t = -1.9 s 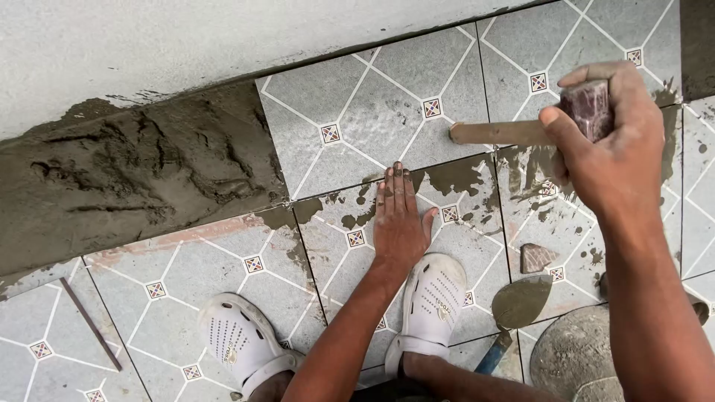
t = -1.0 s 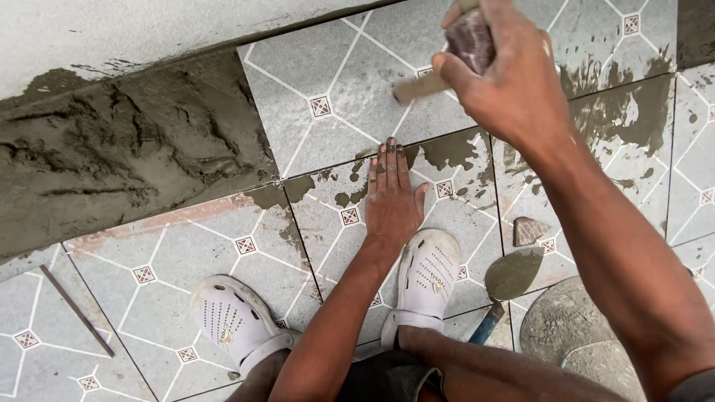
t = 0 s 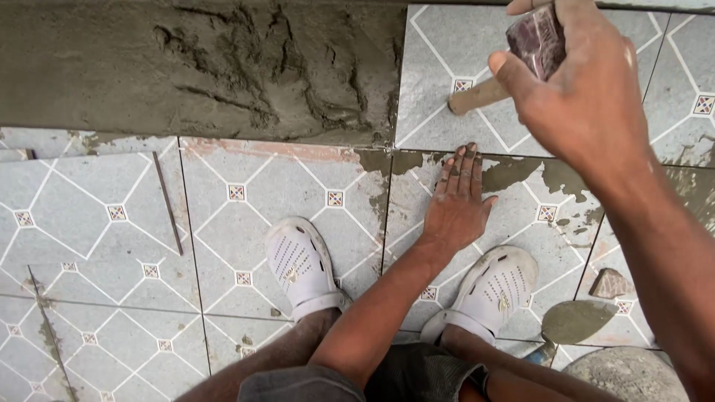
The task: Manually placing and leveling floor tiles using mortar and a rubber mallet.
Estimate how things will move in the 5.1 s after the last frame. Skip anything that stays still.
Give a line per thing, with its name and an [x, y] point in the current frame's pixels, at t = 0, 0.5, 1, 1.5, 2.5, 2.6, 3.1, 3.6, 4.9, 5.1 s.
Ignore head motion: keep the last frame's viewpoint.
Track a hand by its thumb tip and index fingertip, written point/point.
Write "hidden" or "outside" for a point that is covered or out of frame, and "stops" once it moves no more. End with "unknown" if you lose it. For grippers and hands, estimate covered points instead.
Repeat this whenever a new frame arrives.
mallet with wooden handle: [512, 69] [519, 59] [592, 44] outside [681, 113] [637, 111] [580, 114] outside outside outside
left hand: [495, 197]/[474, 155] [490, 201]/[475, 158] [482, 200]/[471, 157] [481, 200]/[469, 158] [484, 196]/[472, 153] [481, 197]/[468, 154] [426, 191]/[400, 153] [574, 207]/[558, 156] [610, 215]/[600, 161] [628, 207]/[617, 150]
right hand: [500, 64]/[526, 18] [499, 63]/[536, 5] [569, 45]/outside outside [676, 112]/outside [647, 97]/[689, 54] [571, 109]/[606, 59] outside outside outside

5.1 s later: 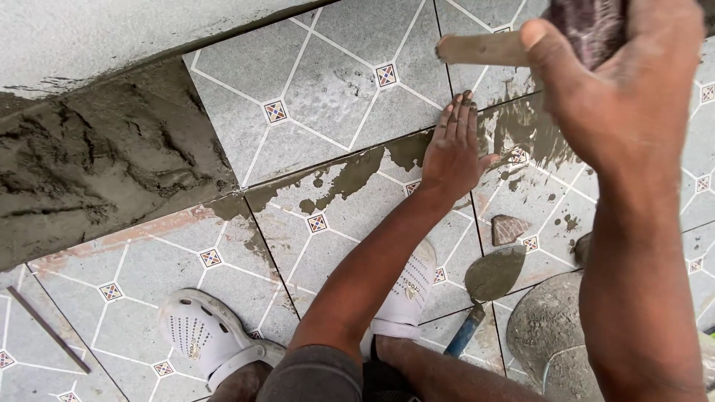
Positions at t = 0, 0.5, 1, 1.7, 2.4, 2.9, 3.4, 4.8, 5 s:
mallet with wooden handle: [536, 42] [543, 43] [428, 88] [280, 134] [455, 163] [599, 222] [590, 198] [586, 204] [584, 206]
small wedge-shaped dirty sponge: [508, 229] [508, 229] [508, 229] [508, 229] [508, 229] [508, 229] [488, 199] [417, 144] [429, 165]
left hand: [497, 156]/[469, 107] [487, 172]/[458, 122] [465, 179]/[430, 135] [339, 209]/[299, 180] [402, 231]/[388, 190] [471, 210]/[466, 187] [491, 220]/[498, 205] [427, 178]/[430, 139] [435, 197]/[441, 163]
right hand: [534, 47]/[572, 21] [537, 43]/[578, 29] [418, 90]/[428, 34] [274, 135]/[265, 85] [475, 166]/[498, 127] [540, 233]/[562, 214] [535, 223]/[549, 203] [529, 231]/[543, 209] [529, 231]/[542, 213]

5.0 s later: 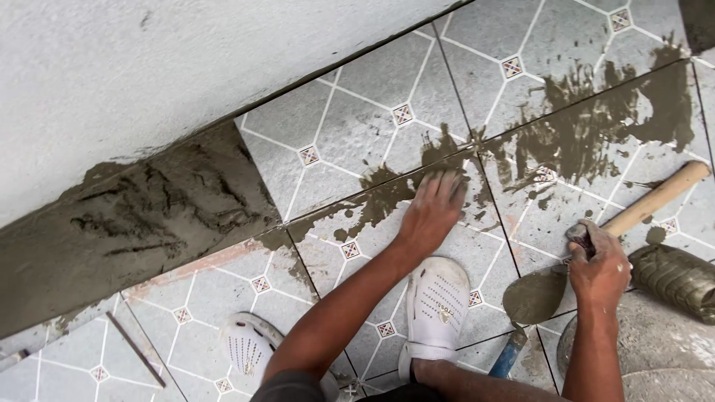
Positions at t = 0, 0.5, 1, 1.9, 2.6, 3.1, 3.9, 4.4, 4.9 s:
mallet with wooden handle: [631, 214] [600, 237] [630, 217] [310, 200] [249, 216] [410, 157] [539, 207] [590, 208] [575, 203]
small wedge-shaped dirty sponge: [449, 184] [348, 227] [332, 234] [321, 256] [321, 256] [321, 256] [362, 251] [452, 223] [411, 218]
left hand: [458, 215]/[460, 181] [350, 242]/[358, 224] [357, 282]/[349, 232] [389, 237]/[367, 202] [376, 236]/[374, 204] [393, 237]/[369, 200] [336, 256]/[371, 238] [437, 216]/[444, 207] [396, 217]/[415, 195]
right hand: [571, 245]/[583, 224] [578, 248]/[586, 232] [671, 265]/[660, 250] [301, 195]/[305, 149] [246, 226]/[236, 173] [412, 150]/[437, 97] [543, 210]/[612, 171] [608, 210]/[683, 183] [604, 219]/[626, 217]

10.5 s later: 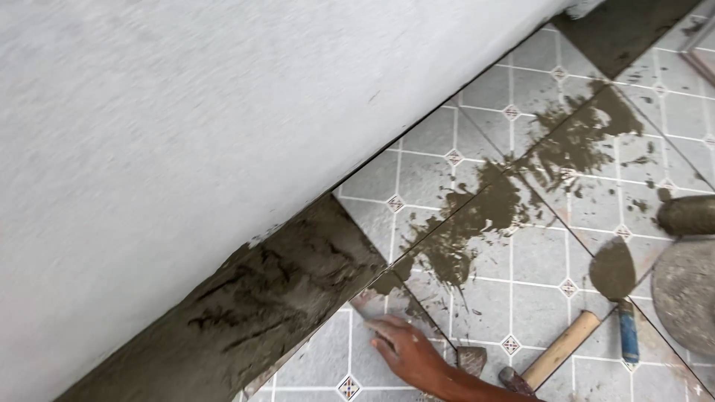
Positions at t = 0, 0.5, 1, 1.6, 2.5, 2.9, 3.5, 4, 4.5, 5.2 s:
gray patterned cut tile: hidden [284, 367] [266, 337] [272, 335] [282, 318] [274, 319] [270, 318] [270, 313] [278, 300] [275, 323]
right hand: [369, 342]/[364, 324] [347, 285]/[344, 269] [314, 252]/[312, 236] [319, 253]/[318, 238] [329, 246]/[329, 230] [324, 248]/[319, 231] [322, 254]/[315, 235] [324, 250]/[318, 235] [339, 238]/[333, 221] [343, 304]/[326, 287]

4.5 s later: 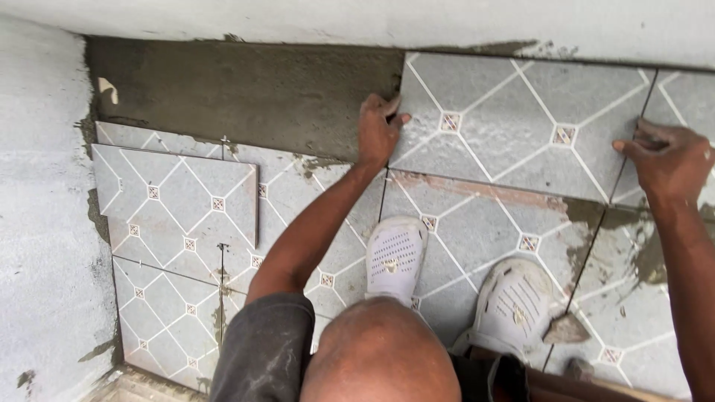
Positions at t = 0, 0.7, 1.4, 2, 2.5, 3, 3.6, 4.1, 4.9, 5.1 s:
gray patterned cut tile: [514, 126] [505, 138] [501, 135] [492, 138] [498, 134] stops
small white tile spacer: hidden hidden [378, 185] [381, 187] [384, 186] [382, 184] [385, 184] [394, 181] [386, 186] [388, 189]
left hand: [408, 122]/[397, 97] [377, 206]/[375, 196] [371, 188]/[377, 185] [375, 188]/[372, 185] [377, 186]/[382, 183] [375, 185]/[381, 179] [383, 183]/[379, 182] [381, 173]/[383, 175] [386, 188]/[381, 185] [385, 189]/[382, 184]
right hand: [620, 147]/[644, 128] [586, 197]/[591, 168] [408, 176]/[412, 151] [400, 182]/[400, 148] [397, 185]/[398, 144] [398, 188]/[398, 144] [399, 187]/[399, 145] [400, 189]/[396, 150] [391, 191]/[379, 165] [387, 192]/[375, 167]

